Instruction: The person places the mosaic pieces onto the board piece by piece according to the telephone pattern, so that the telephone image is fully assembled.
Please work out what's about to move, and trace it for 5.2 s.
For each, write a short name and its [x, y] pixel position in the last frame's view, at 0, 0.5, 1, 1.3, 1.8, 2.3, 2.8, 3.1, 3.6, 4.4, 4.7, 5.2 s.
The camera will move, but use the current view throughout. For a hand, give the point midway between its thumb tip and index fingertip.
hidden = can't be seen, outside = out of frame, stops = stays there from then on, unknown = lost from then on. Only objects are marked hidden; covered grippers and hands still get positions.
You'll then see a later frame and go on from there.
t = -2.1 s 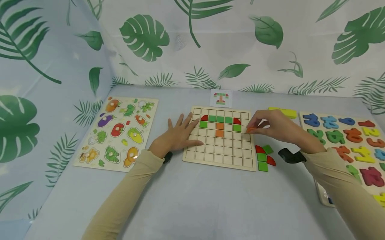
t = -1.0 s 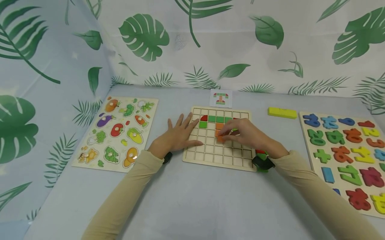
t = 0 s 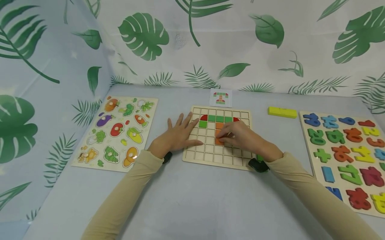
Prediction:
red quarter-circle tile: [259, 150] [259, 150] [259, 150] [259, 150] [259, 150] [258, 148] [258, 148] [259, 147] [261, 145] [234, 137] [231, 140] [228, 142]
right hand: [225, 141] [224, 141] [224, 141] [224, 142] [247, 135] [262, 149] [262, 149] [264, 149] [265, 147] [241, 138] [238, 140] [233, 141]

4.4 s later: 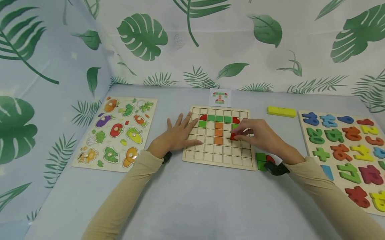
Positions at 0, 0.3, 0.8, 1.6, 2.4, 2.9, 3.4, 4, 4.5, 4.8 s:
red quarter-circle tile: [233, 137] [230, 139] [227, 141] stops
right hand: [240, 137] [237, 139] [232, 141] [231, 141] [237, 143] [265, 152] [276, 160] [272, 160] stops

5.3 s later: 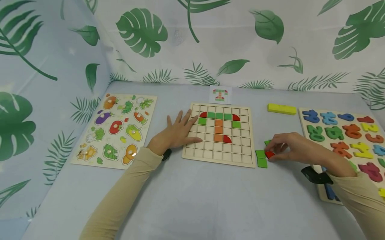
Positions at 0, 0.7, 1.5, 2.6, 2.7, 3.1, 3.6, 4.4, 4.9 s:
red quarter-circle tile: [269, 154] [269, 153] [221, 132] [209, 139] stops
right hand: [274, 156] [275, 155] [230, 133] [215, 137] [215, 138] [214, 138] [214, 139] [214, 140] [237, 132]

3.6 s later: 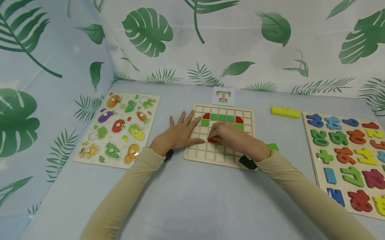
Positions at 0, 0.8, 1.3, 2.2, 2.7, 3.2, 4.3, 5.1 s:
green square tile: [273, 147] [273, 147] [273, 147] [273, 147] [273, 147] [272, 146] [216, 137] [212, 147]
right hand: [217, 141] [217, 142] [240, 134] [275, 149] [275, 149] [275, 147] [223, 139] [216, 145]

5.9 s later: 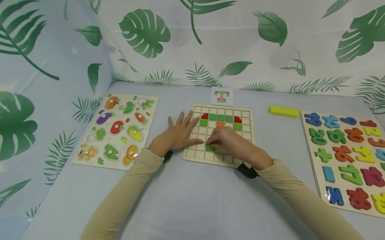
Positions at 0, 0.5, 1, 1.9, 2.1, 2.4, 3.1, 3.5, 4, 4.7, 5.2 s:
green square tile: [262, 156] [262, 156] [262, 156] [262, 156] [262, 156] [261, 156] [262, 153] [263, 153] [265, 153] [242, 138] [223, 141]
right hand: [215, 146] [215, 147] [215, 147] [247, 146] [258, 150] [263, 155] [266, 154] [267, 154] [269, 155] [249, 140] [230, 142]

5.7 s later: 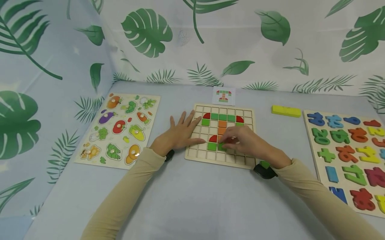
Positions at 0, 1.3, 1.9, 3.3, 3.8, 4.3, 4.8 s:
green square tile: [265, 164] hidden hidden [266, 165] [266, 166] [263, 163] [237, 151]
right hand: [227, 147] [226, 149] [227, 150] [269, 167] [270, 169] [268, 166] [244, 150]

